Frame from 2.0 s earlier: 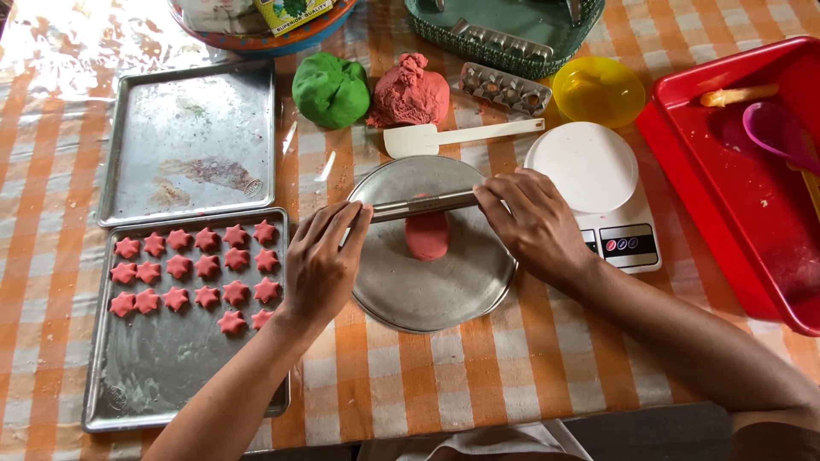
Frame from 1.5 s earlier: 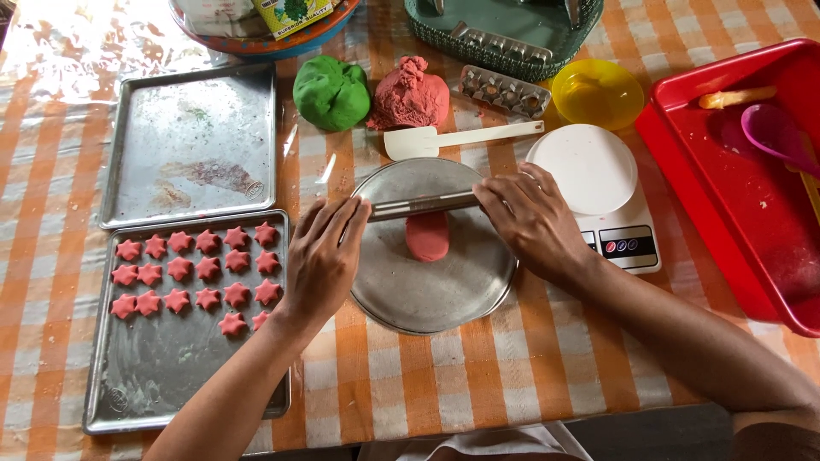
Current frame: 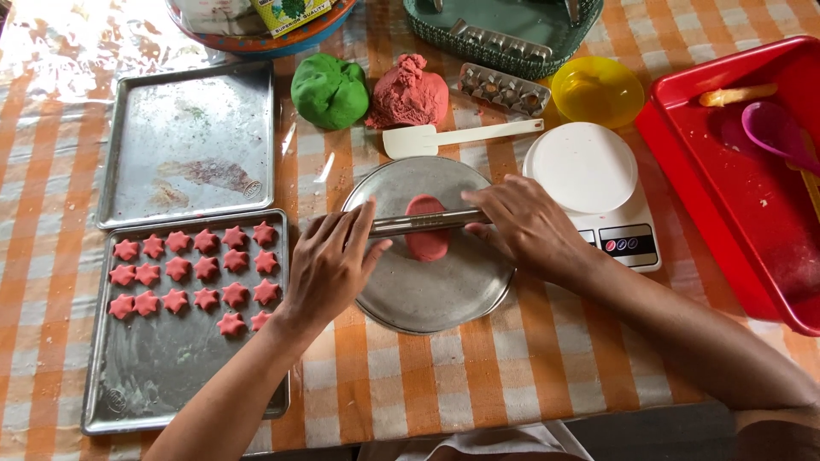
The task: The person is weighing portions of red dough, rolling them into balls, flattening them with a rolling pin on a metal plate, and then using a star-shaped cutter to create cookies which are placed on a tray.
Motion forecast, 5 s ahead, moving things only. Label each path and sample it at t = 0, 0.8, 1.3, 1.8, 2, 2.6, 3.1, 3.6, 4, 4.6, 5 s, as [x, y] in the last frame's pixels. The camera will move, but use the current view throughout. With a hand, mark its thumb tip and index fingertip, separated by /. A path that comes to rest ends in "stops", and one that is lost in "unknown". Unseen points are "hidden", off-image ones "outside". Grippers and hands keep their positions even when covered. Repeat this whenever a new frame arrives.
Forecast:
metal rolling pin: [424, 222] [424, 231] [424, 240] [425, 244] [426, 249] [427, 248] [430, 232] [427, 219] [424, 201] [426, 209] [430, 225]
left hand: [390, 240]/[376, 206] [382, 240]/[377, 218] [382, 254]/[379, 241] [385, 255]/[387, 240] [386, 263]/[387, 250] [376, 265]/[373, 250] [393, 251]/[380, 215] [413, 237]/[372, 188] [409, 195]/[368, 140] [416, 225]/[380, 167] [422, 270]/[384, 202]
right hand: [465, 229]/[464, 199] [468, 237]/[462, 209] [467, 245]/[473, 229] [463, 248]/[469, 230] [463, 254]/[471, 239] [481, 254]/[482, 239] [455, 252]/[465, 198] [438, 238]/[460, 165] [431, 203]/[450, 135] [440, 240]/[451, 157] [447, 281]/[457, 188]

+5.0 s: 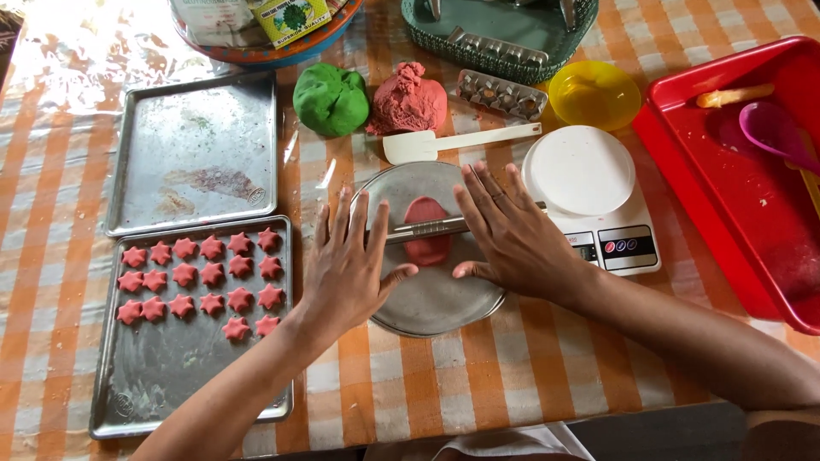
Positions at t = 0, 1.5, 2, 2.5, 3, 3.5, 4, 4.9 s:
metal rolling pin: [430, 228] [433, 237] [428, 219] [427, 200] [430, 214] [434, 235] [438, 256] [432, 230]
left hand: [423, 272]/[385, 206] [429, 284]/[385, 217] [418, 232]/[378, 181] [416, 196]/[373, 145] [423, 234]/[381, 174] [429, 286]/[380, 216] [430, 334]/[386, 249] [428, 264]/[376, 208]
right hand: [448, 283]/[456, 191] [448, 285]/[460, 205] [441, 243]/[454, 169] [431, 204]/[446, 135] [440, 241]/[450, 163] [448, 294]/[461, 206] [466, 331]/[467, 243] [448, 273]/[460, 193]

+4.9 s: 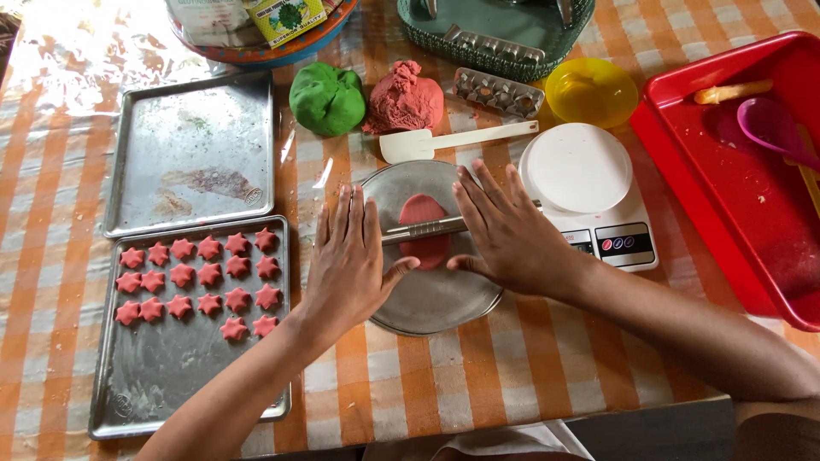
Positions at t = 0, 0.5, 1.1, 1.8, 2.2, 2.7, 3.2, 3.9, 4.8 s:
metal rolling pin: [428, 228] [423, 210] [421, 192] [424, 217] [428, 232] [432, 251] [432, 255] [424, 221] [420, 193]
left hand: [424, 262]/[371, 206] [416, 222]/[367, 168] [405, 179]/[359, 130] [423, 249]/[372, 180] [428, 283]/[377, 211] [424, 329]/[384, 246] [425, 332]/[383, 250] [418, 242]/[372, 190] [405, 181]/[360, 140]
right hand: [444, 271]/[455, 191] [436, 227]/[448, 155] [425, 185]/[442, 120] [439, 252]/[449, 168] [449, 295]/[460, 200] [465, 328]/[464, 237] [463, 334]/[463, 245] [439, 256]/[451, 176] [424, 191]/[441, 126]

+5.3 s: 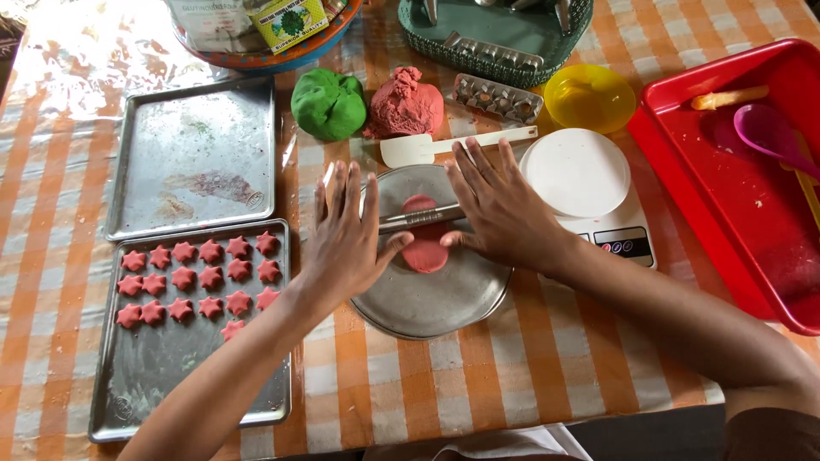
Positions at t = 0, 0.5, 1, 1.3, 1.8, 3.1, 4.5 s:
metal rolling pin: [424, 216] [429, 237] [432, 258] [434, 262] [430, 240] [421, 192] [433, 253]
left hand: [419, 238]/[374, 180] [427, 288]/[379, 220] [426, 340]/[387, 253] [427, 350]/[389, 263] [429, 284]/[380, 222] [407, 172]/[365, 125] [426, 338]/[388, 249]
right hand: [437, 249]/[447, 167] [448, 298]/[459, 210] [463, 337]/[467, 247] [466, 348]/[468, 258] [449, 302]/[461, 215] [425, 180]/[433, 127] [466, 331]/[467, 242]

